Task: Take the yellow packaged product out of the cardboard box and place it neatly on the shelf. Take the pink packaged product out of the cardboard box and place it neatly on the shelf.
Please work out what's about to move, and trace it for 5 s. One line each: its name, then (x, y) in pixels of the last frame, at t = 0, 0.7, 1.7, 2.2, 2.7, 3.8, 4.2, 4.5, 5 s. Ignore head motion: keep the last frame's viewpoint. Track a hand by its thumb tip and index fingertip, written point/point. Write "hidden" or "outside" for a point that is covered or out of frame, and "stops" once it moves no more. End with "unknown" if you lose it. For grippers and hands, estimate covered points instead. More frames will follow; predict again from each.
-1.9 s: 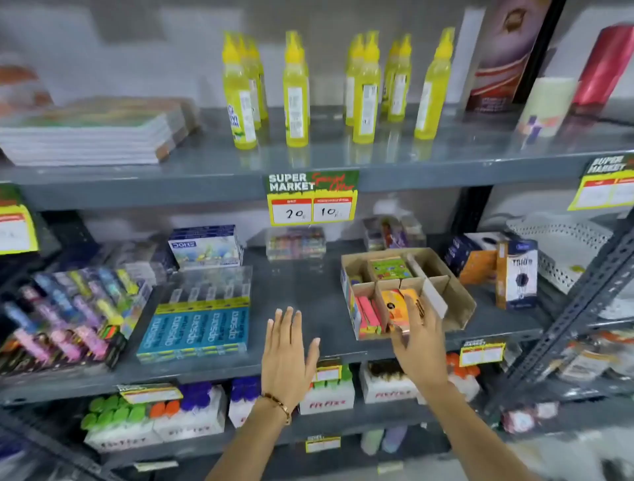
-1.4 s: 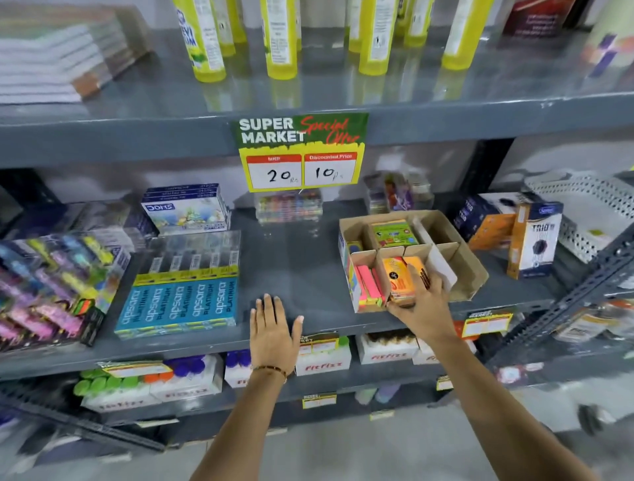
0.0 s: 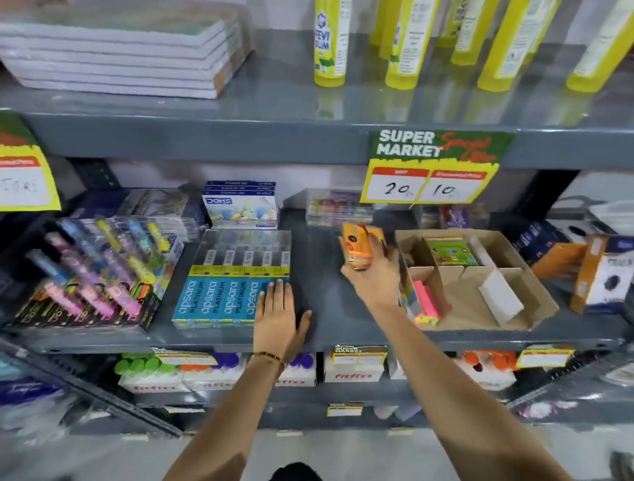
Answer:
orange sticky note pack: (361, 243) (348, 257) (318, 316) (318, 316) (318, 316) (318, 316) (318, 316) hidden hidden
pink sticky note pack: hidden (365, 248) (352, 263) (361, 317) stops
yellow sticky note pack: hidden hidden (358, 257) (358, 257) (357, 260) (317, 269) stops
orange sticky note pack: hidden hidden hidden hidden hidden (357, 263) (323, 300) (320, 309) (319, 309)
left hand: (306, 310)/(284, 294) (323, 328)/(283, 292) (323, 348)/(285, 292) stops
right hand: (344, 266)/(369, 235) (370, 284)/(350, 258) (385, 288)/(361, 262) (376, 319)/(369, 301) (377, 278)/(354, 258) (379, 275)/(360, 265) (355, 350)/(328, 322) (346, 363)/(325, 335) (335, 357)/(325, 334)

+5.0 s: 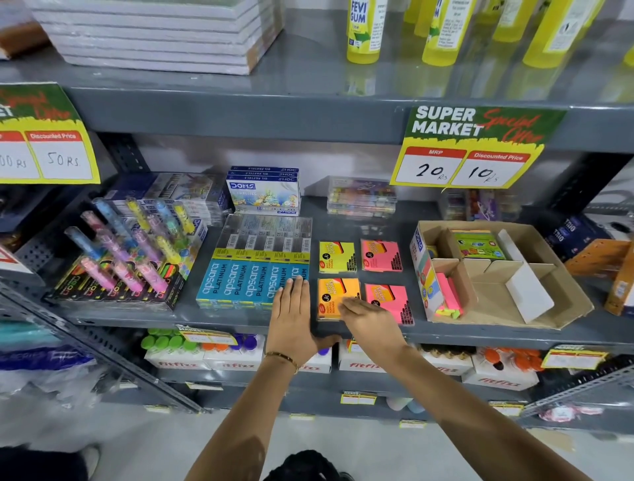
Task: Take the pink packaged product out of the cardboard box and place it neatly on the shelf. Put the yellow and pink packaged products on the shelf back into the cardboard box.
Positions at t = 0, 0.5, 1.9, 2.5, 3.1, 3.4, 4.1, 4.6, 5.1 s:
pink sticky note pack: (381, 255) (380, 253) (387, 298) stops
yellow sticky note pack: hidden hidden (379, 255) (378, 250) (337, 250) (335, 251) (336, 251) (461, 256) (491, 295)
left hand: (344, 333)/(303, 286) (345, 332)/(302, 288) (345, 335)/(303, 278) (340, 340)/(302, 287) (343, 335)/(302, 292) (343, 334)/(303, 292) (344, 335)/(303, 295) (374, 342)/(346, 281) (377, 338)/(349, 281)
right hand: (352, 345)/(342, 321) (364, 269)/(376, 259) (367, 303)/(396, 296) (358, 260)/(379, 263) (319, 260)/(346, 254) (313, 266)/(345, 251) (316, 266)/(347, 248) (442, 277)/(471, 262) (468, 314)/(497, 301)

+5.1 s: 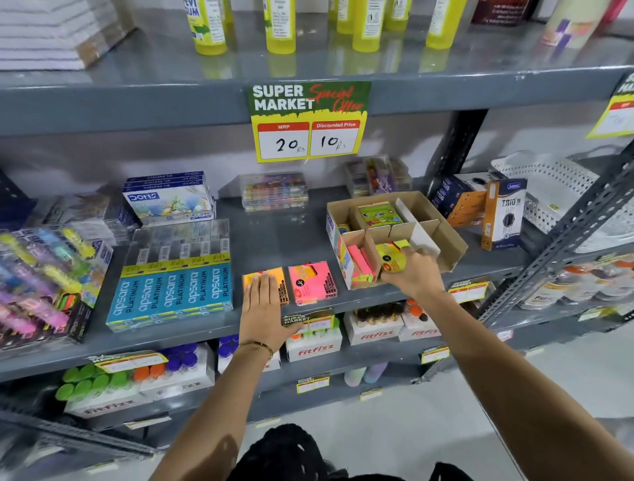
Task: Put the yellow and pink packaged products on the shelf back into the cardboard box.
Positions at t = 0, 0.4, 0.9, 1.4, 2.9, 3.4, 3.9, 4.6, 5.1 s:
pink sticky note pack: (312, 282) (312, 282) (312, 282) (309, 280) (395, 253) stops
left hand: (306, 316)/(270, 270) (304, 318)/(271, 271) (307, 315)/(271, 270) (303, 315)/(269, 272) (345, 307)/(327, 273) (346, 304)/(328, 270) (345, 305)/(328, 270) (234, 283)/(211, 282) (221, 290)/(212, 285)
right hand: (378, 275)/(400, 259) (379, 275)/(395, 267) (380, 274)/(392, 258) (296, 299)/(316, 276) (383, 279)/(400, 258) (383, 281)/(398, 251) (413, 275)/(388, 256) (276, 288)/(290, 271) (244, 307)/(275, 276)

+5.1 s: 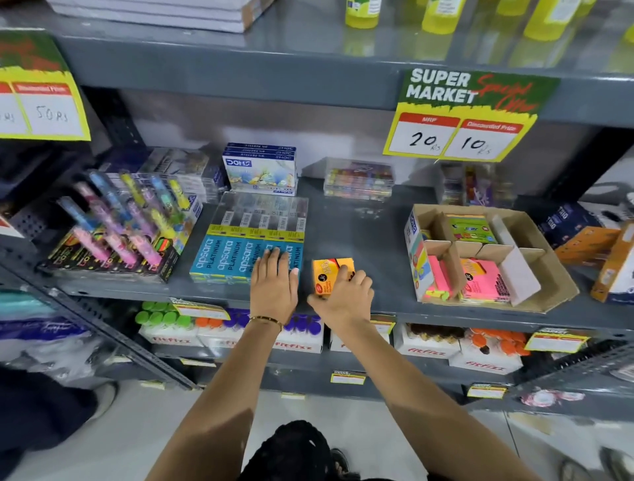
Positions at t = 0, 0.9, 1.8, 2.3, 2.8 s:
orange sticky note pack: (333, 275) (460, 253) (483, 273) stops
left hand: (292, 268)/(283, 260) (367, 282)/(355, 272) (367, 283)/(359, 267) stops
right hand: (309, 291)/(344, 268) (442, 271)/(465, 251) (473, 275)/(491, 270) (485, 292)/(476, 271) (491, 300)/(475, 271)

